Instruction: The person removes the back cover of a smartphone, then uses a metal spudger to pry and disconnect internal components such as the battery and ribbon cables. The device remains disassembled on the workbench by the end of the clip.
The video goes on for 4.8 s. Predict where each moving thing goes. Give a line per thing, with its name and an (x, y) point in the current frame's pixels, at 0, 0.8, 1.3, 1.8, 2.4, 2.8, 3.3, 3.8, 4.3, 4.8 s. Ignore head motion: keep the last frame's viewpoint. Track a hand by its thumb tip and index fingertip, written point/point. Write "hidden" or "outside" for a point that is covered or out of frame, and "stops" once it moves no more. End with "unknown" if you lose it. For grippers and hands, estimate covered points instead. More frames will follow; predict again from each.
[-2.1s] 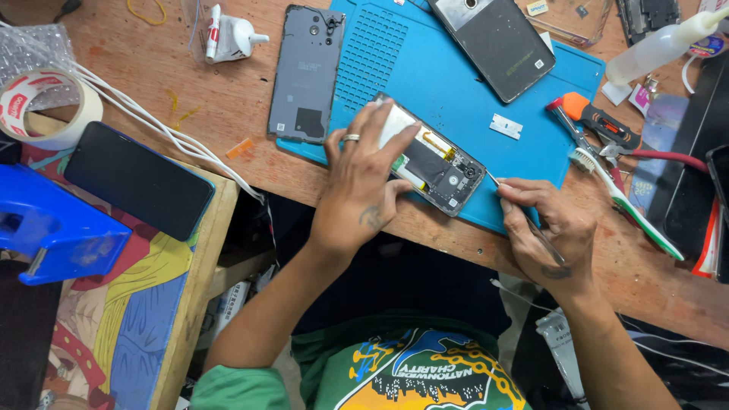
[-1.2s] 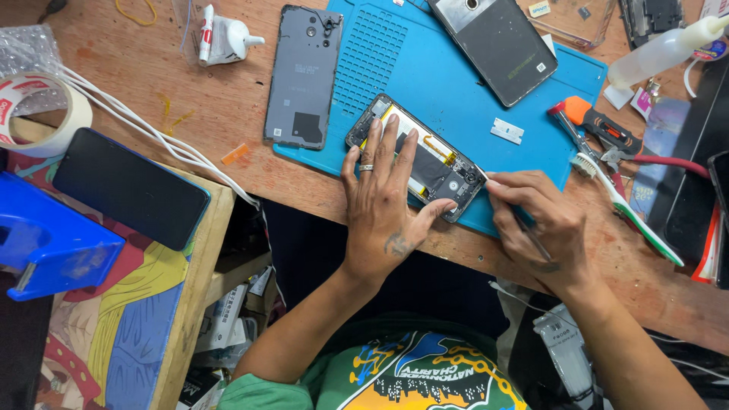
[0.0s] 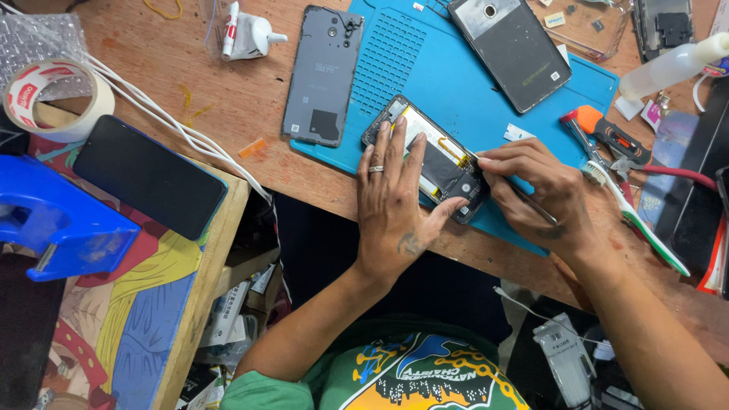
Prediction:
thin metal pry tool: (515, 189) (452, 126) (507, 180) (525, 210) (493, 196) (479, 184) (467, 167) (446, 147) (449, 153) (448, 131)
left hand: (468, 206)/(418, 136) (462, 201)/(412, 130) (463, 202)/(415, 135) (466, 206)/(417, 135) (466, 204)/(417, 137) (465, 205)/(417, 136) (458, 197)/(418, 131) (454, 194)/(410, 125) (457, 203)/(402, 120) (453, 201)/(404, 119)
right hand: (487, 174)/(482, 163) (422, 115)/(416, 104) (483, 167)/(477, 156) (501, 193)/(498, 182) (472, 186)/(468, 167) (461, 175)/(455, 156) (446, 156)/(438, 136) (424, 141)/(418, 119) (433, 146)/(425, 126) (424, 125)/(415, 106)

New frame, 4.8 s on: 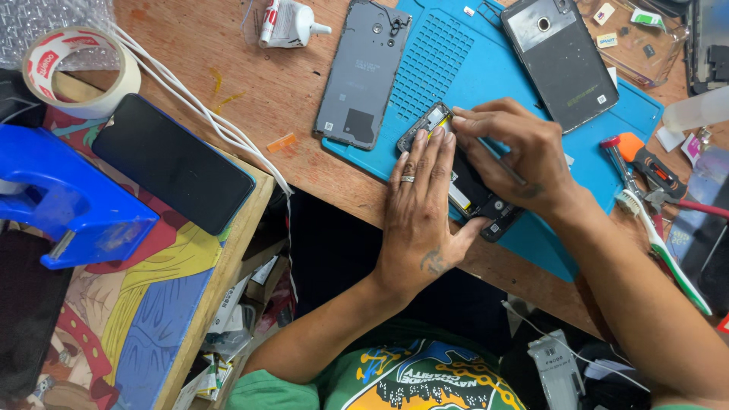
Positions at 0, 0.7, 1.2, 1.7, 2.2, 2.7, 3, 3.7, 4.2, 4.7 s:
thin metal pry tool: (489, 148) (531, 130) (545, 186) (539, 190) (544, 188) (542, 184) (540, 182) (543, 181) stops
left hand: (486, 221)/(447, 133) (439, 114)/(439, 92) (442, 91)/(437, 100) (447, 105)/(436, 119) (458, 113)/(445, 101) (458, 89)/(434, 104) (462, 107)/(439, 105) (453, 102)/(441, 104) (455, 106)/(443, 111) (467, 68)/(442, 92)
right hand: (462, 139)/(457, 120) (498, 123)/(493, 109) (518, 174)/(512, 162) (512, 178)/(510, 165) (517, 175)/(511, 161) (514, 171)/(508, 157) (512, 169)/(506, 154) (515, 169)/(510, 152) stops

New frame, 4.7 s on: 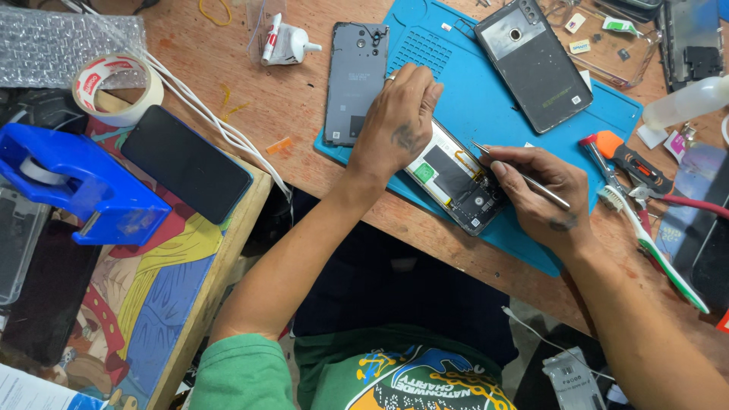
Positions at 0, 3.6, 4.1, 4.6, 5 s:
thin metal pry tool: (523, 175) hidden hidden (555, 167) (498, 171)
left hand: (445, 80)/(426, 103) (392, 79)/(387, 110) (406, 94)/(388, 99) (389, 207)/(375, 217) (431, 201)/(412, 167)

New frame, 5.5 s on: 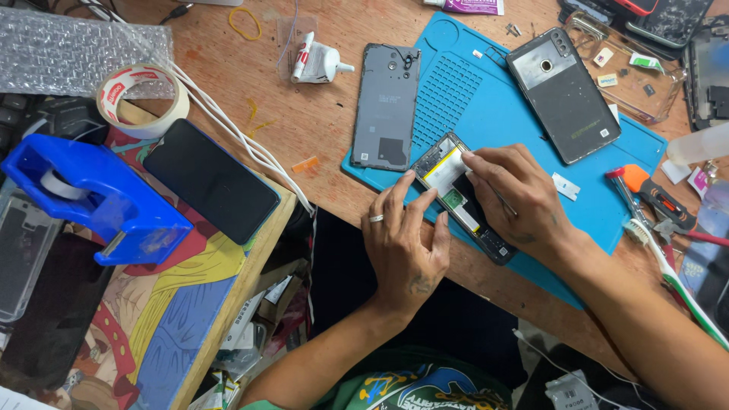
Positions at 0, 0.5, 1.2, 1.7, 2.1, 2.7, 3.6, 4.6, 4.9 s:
opened smartphone with exposed battery: (470, 198) (466, 199) (467, 200) (465, 199) (464, 200) (500, 220) (529, 233) stops
thin metal pry tool: (491, 188) (481, 191) hidden hidden hidden (537, 217) (502, 266) (500, 259) (501, 254)
left hand: (445, 218)/(432, 192) (436, 216)/(433, 194) (436, 216)/(435, 195) (436, 217)/(436, 196) (434, 216)/(434, 196) (468, 242)/(448, 219) (478, 246)/(486, 175) stops
right hand: (473, 178)/(466, 154) (465, 185)/(459, 164) (476, 181)/(468, 161) (473, 184)/(467, 161) (467, 191)/(460, 167) (520, 218)/(513, 199) (489, 259)/(489, 238) (488, 249)/(490, 225) (490, 246)/(491, 221)

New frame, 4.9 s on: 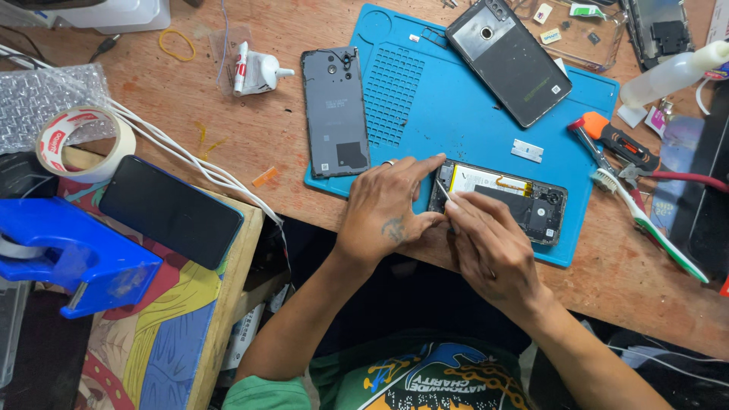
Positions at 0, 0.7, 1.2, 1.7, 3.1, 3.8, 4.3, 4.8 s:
thin metal pry tool: (467, 229) (462, 226) (455, 226) (457, 219) (459, 218) (465, 240) (476, 251) (470, 254)
right hand: (457, 222)/(451, 198) (451, 221)/(448, 199) (445, 220)/(442, 195) (448, 215)/(445, 192) (447, 217)/(445, 193) (453, 241)/(446, 217) (465, 255)/(449, 233) (460, 248)/(447, 232)

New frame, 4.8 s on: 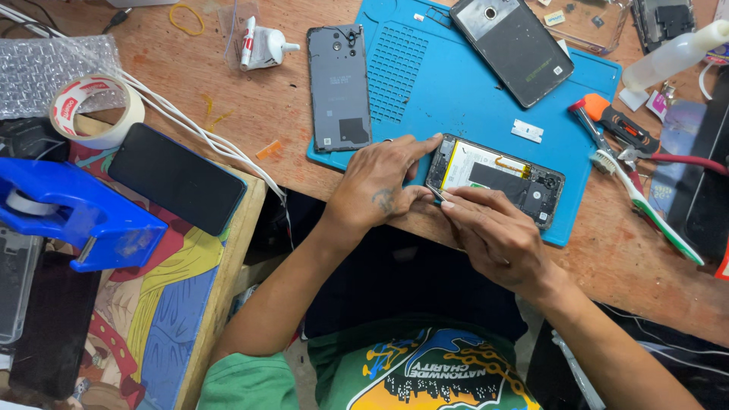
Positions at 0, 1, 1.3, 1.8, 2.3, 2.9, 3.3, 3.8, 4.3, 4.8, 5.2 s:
opened smartphone with exposed battery: (494, 182) (491, 184) (486, 176) (488, 146) (479, 145) (484, 140) stops
thin metal pry tool: (467, 225) (506, 219) (530, 205) (520, 206) (488, 175) (495, 179) stops
left hand: (433, 203)/(439, 135) (445, 213)/(446, 129) (453, 215)/(429, 139) (451, 185)/(425, 120) (430, 136)/(428, 128) (430, 147)/(430, 122) (430, 137)/(429, 120) (415, 129)/(416, 115) (424, 138)/(420, 121) (424, 139)/(420, 121) (427, 141)/(418, 115)
right hand: (457, 221)/(445, 202) (486, 212)/(481, 194) (511, 201)/(511, 180) (496, 203)/(494, 184) (474, 177)/(464, 161) (469, 175)/(459, 164) (460, 182)/(455, 168) stops

